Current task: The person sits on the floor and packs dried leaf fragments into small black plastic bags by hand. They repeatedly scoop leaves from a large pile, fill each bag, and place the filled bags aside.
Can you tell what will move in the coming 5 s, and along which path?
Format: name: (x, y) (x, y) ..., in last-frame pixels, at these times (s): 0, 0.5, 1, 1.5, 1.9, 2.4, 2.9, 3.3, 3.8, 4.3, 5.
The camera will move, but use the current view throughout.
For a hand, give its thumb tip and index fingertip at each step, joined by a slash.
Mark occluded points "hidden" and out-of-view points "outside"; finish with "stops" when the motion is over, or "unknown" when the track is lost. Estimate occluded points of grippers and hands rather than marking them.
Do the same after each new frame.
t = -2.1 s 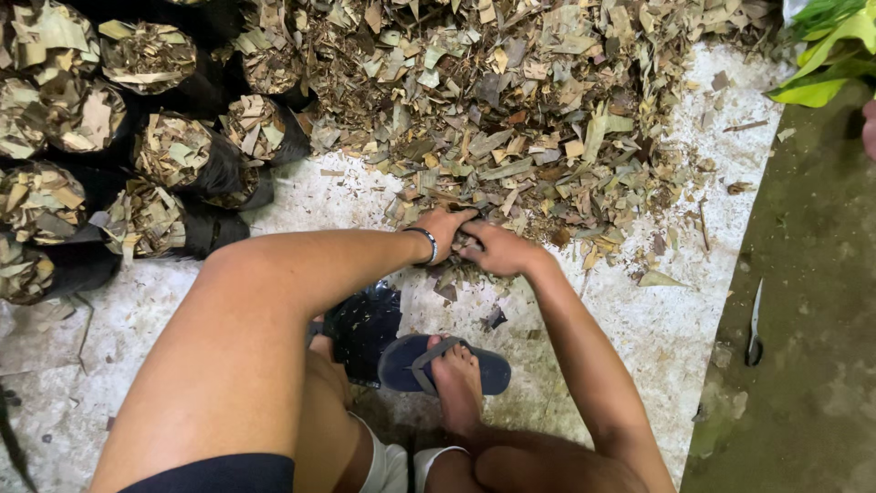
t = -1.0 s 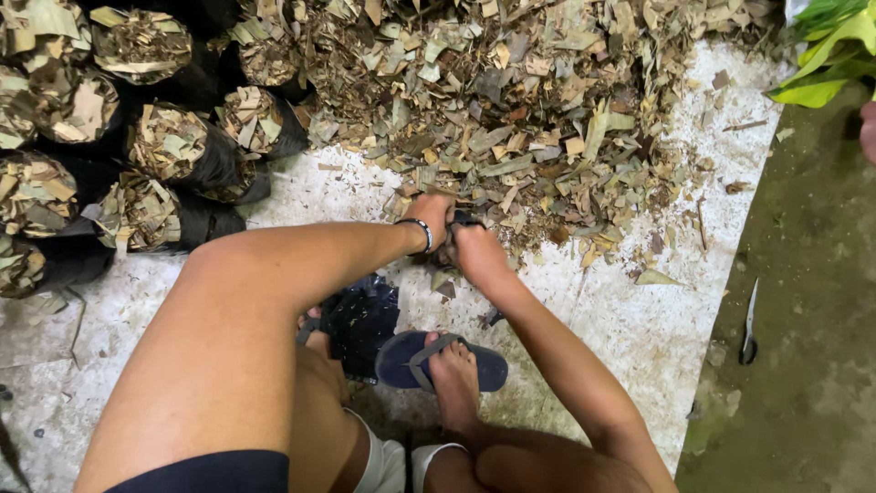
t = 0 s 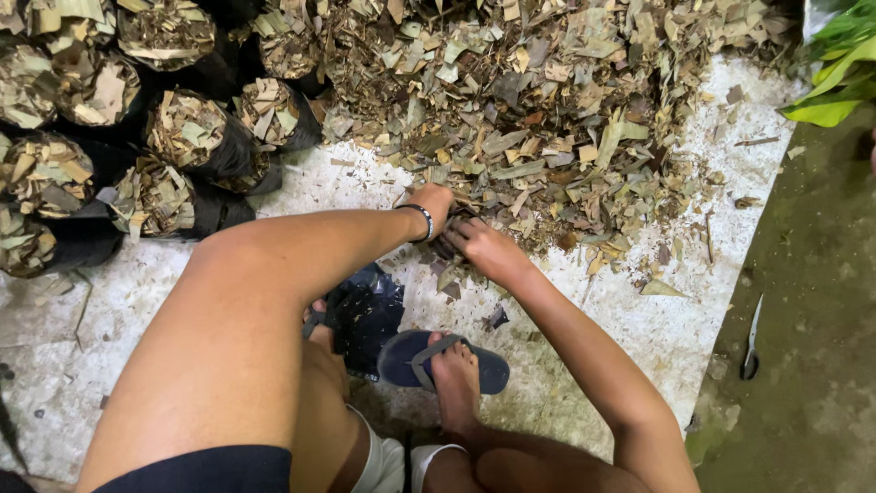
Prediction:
small black plastic bag of dried leaves: (453, 233) (458, 234) (462, 240) (465, 236) (467, 237) (466, 235) (465, 232) (467, 235) (439, 175) (407, 174) (432, 214)
left hand: (442, 214)/(449, 209) (450, 220)/(466, 213) (448, 222)/(472, 219) (448, 223)/(477, 218) (445, 225)/(479, 215) (452, 226)/(480, 210) (439, 224)/(474, 207) (437, 232)/(472, 208) (412, 197)/(425, 142) (383, 199)/(389, 140) (406, 233)/(420, 185)
right hand: (470, 248)/(449, 232) (483, 244)/(456, 227) (484, 233)/(486, 225) (486, 234)/(487, 223) (496, 227)/(499, 218) (492, 225)/(493, 214) (512, 279)/(547, 212) (512, 226)/(537, 192) (435, 338)/(421, 295) (454, 231)/(454, 206) (542, 196)/(537, 187)

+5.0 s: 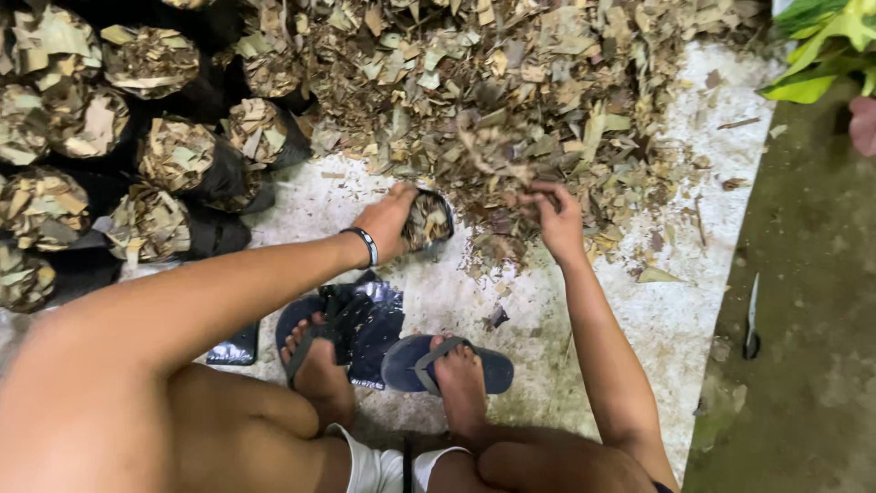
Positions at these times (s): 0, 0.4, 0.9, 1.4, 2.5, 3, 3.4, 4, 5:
small black plastic bag of dried leaves: (426, 219) (475, 235) (482, 243) (471, 245) (469, 249) (469, 248) (471, 251) (470, 252) (459, 250)
left hand: (402, 240)/(413, 190) (458, 248)/(472, 209) (450, 256)/(473, 218) (440, 256)/(468, 223) (442, 256)/(469, 222) (439, 260)/(466, 223) (442, 260)/(468, 225) (441, 259)/(472, 225) (430, 257)/(461, 223)
right hand: (534, 194)/(530, 185) (487, 250)/(498, 256) (498, 239)/(509, 235) (512, 240)/(510, 235) (484, 279)/(485, 264) (482, 280)/(485, 277) (484, 268)/(492, 264) (490, 269)/(495, 271) (470, 275)/(470, 258)

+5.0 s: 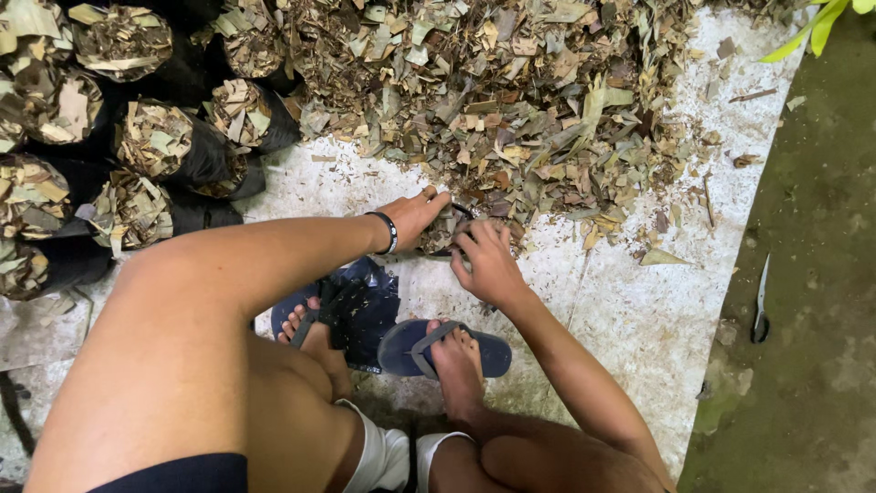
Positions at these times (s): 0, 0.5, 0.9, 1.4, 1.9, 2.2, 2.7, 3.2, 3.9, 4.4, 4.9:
small black plastic bag of dried leaves: (443, 231) (448, 228) (446, 227) (448, 229) (446, 228) (446, 224) (444, 226) (445, 226) (454, 217) stops
left hand: (414, 239)/(446, 204) (430, 224)/(444, 214) (426, 230)/(441, 214) (424, 237)/(440, 218) (426, 231)/(442, 209) (427, 229)/(443, 201) (420, 229)/(443, 201) (421, 225)/(444, 199) (432, 230)/(444, 188) (448, 229)/(453, 207) (441, 222)/(447, 185)
right hand: (455, 258)/(455, 240) (441, 265)/(444, 228) (436, 272)/(437, 237) (432, 276)/(437, 236) (432, 277)/(435, 236) (440, 254)/(440, 224) (492, 199)/(499, 156) (502, 191)/(483, 162) (507, 205)/(491, 187) (469, 219)/(460, 184) (457, 238)/(449, 215)

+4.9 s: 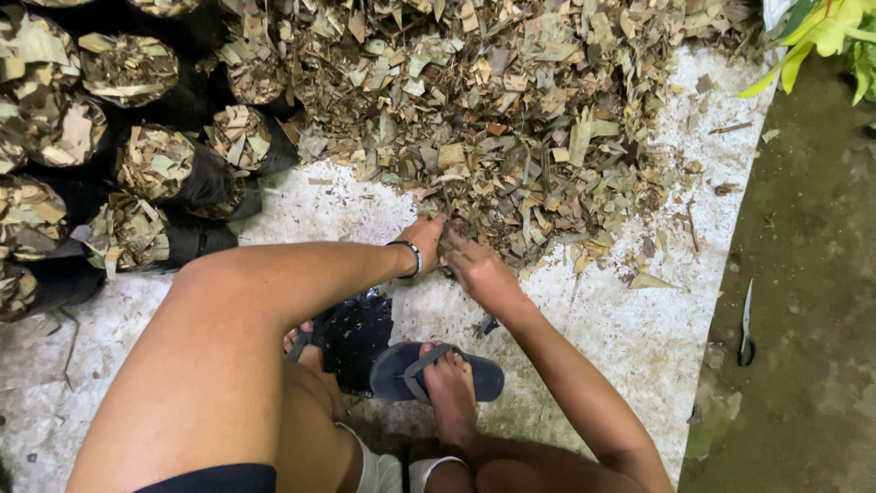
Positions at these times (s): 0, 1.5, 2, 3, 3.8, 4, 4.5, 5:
left hand: (436, 252)/(443, 215) (438, 252)/(455, 226) (431, 255)/(451, 221) (446, 257)/(465, 230) (439, 249)/(466, 224) (431, 246)/(437, 199) (415, 262)/(414, 257) (426, 255)/(417, 251)
right hand: (452, 269)/(445, 246) (455, 270)/(451, 266) (451, 259)/(449, 255) (457, 282)/(433, 265) (444, 264)/(446, 255) (440, 260)/(444, 250) (443, 271)/(443, 260) (459, 256)/(442, 238)

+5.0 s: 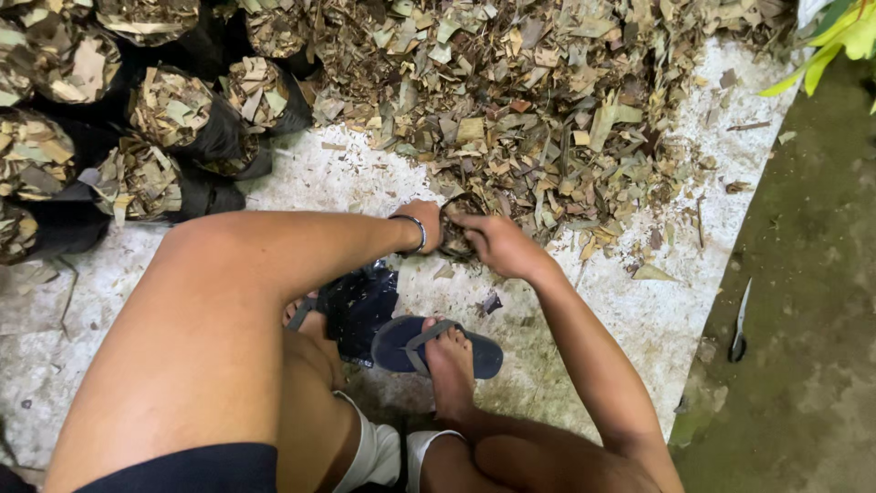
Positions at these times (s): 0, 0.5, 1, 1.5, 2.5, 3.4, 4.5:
left hand: (436, 231)/(426, 227) (443, 221)/(443, 194) (446, 222)/(436, 191) (443, 219)/(437, 210) (438, 236)/(426, 229) (449, 226)/(441, 200) (443, 211)/(447, 209)
right hand: (472, 234)/(455, 214) (495, 251)/(493, 201) (515, 210)/(517, 202) (472, 265)/(462, 223) (466, 242)/(450, 229) (483, 236)/(480, 206) (433, 270)/(451, 224)

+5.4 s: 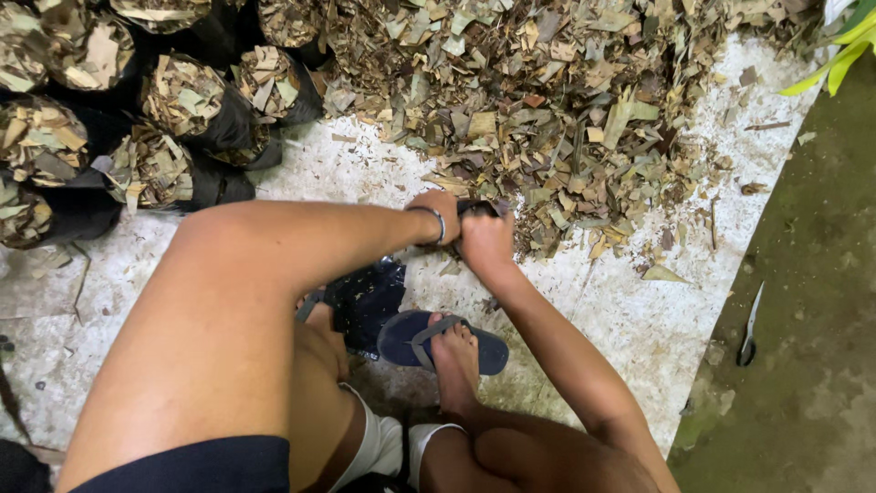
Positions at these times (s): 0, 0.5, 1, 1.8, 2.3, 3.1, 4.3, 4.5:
small black plastic bag of dried leaves: (471, 225) (471, 223) (465, 226) (430, 230) (438, 248) (454, 256) (483, 229) (482, 227)
left hand: (452, 225)/(443, 219) (452, 208)/(446, 202) (445, 207)/(441, 202) (408, 203)/(403, 204) (418, 221)/(412, 218) (432, 231)/(425, 232) (462, 225)/(484, 203) (460, 217)/(488, 188)
right hand: (468, 233)/(469, 231) (469, 245)/(464, 213) (527, 218)/(559, 195) (514, 192)/(543, 164) (552, 195)/(587, 174) (527, 206)/(545, 175) (506, 200)/(517, 165) (515, 196)/(514, 159)

